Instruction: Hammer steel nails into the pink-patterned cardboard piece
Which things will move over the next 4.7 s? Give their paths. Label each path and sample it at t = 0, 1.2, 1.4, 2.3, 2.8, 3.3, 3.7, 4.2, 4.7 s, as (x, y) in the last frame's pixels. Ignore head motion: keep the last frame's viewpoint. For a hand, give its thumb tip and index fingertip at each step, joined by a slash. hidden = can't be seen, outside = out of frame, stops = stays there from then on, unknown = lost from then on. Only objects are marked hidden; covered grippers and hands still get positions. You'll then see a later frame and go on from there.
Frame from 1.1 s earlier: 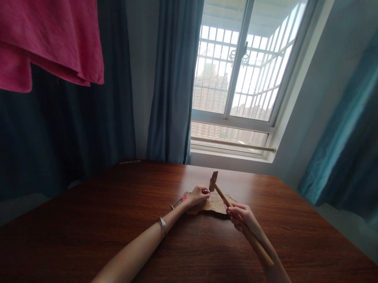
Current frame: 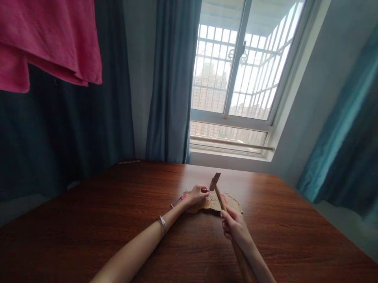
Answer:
right hand: (221, 210)/(222, 214) (221, 210)/(221, 214) (222, 210)/(222, 215) (222, 210)/(221, 212) (221, 211)/(218, 205) stops

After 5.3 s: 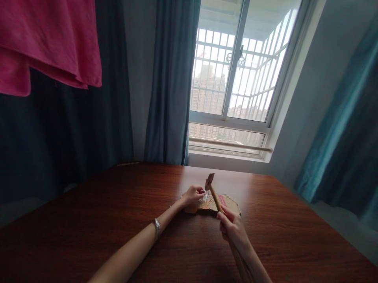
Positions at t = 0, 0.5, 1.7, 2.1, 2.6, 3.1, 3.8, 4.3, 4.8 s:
wooden-handled hammer: (226, 220) (225, 220) (224, 221) (223, 221) (227, 220) (242, 218) (240, 222) stops
steel nail: (176, 202) (176, 202) (176, 202) (176, 202) (176, 202) (176, 202) (177, 201) (177, 196) (194, 190)
left hand: (206, 194)/(205, 195) (206, 194)/(205, 196) (206, 195)/(204, 197) (206, 195)/(204, 197) (206, 195)/(204, 197) (197, 185)/(198, 184) (172, 206)/(173, 205) (172, 201)/(174, 201) (193, 194)/(193, 195)
right hand: (218, 212)/(216, 205) (218, 212)/(215, 207) (217, 212)/(214, 209) (217, 213)/(214, 206) (220, 211)/(219, 202) (239, 215)/(236, 205) (239, 220)/(236, 215) (238, 218)/(240, 219) (235, 210)/(236, 210)

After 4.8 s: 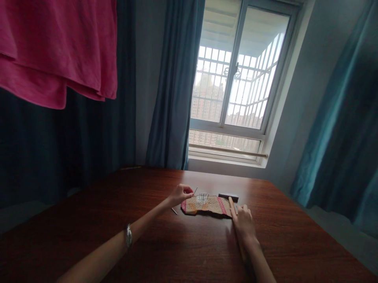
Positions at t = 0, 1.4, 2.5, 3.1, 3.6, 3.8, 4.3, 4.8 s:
steel nail: (195, 191) (208, 194) (208, 195) stops
left hand: (194, 194)/(193, 195) (208, 196)/(209, 196) stops
right hand: (231, 209)/(232, 210) (210, 193)/(209, 195) (210, 195)/(207, 197) (210, 195)/(207, 197) (210, 197)/(208, 200) (210, 197)/(208, 200) (219, 197)/(216, 194) (232, 216)/(235, 215)

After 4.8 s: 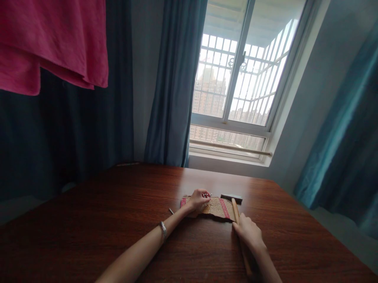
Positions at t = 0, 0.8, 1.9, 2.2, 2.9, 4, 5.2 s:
wooden-handled hammer: (240, 229) (236, 214) (235, 217) stops
right hand: (237, 222)/(239, 220) (230, 207)/(226, 203) (230, 209)/(224, 207) stops

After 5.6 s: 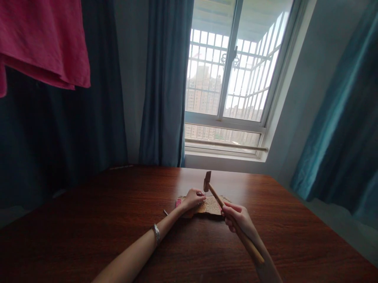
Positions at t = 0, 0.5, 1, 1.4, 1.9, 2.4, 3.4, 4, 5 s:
right hand: (224, 206)/(220, 204) (224, 207)/(219, 203) (224, 206)/(219, 203) (226, 207)/(222, 200) (232, 213)/(229, 203) (230, 209)/(229, 200) (225, 212)/(221, 201) (224, 212)/(219, 201) (223, 212)/(217, 201)

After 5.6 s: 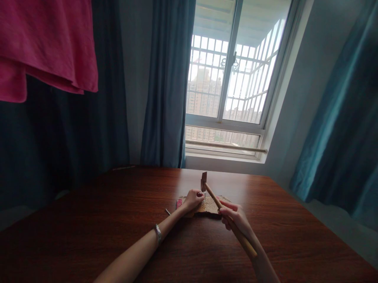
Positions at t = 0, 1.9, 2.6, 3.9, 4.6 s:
wooden-handled hammer: (224, 213) (236, 218) (235, 221) stops
steel nail: (167, 211) (167, 211) (167, 211) (189, 192) (208, 188)
left hand: (204, 196)/(204, 199) (194, 199)/(197, 192) unknown
right hand: (221, 210)/(216, 200) (234, 213)/(232, 204) (232, 216)/(231, 211) (217, 202)/(214, 201) (211, 188)/(209, 190)

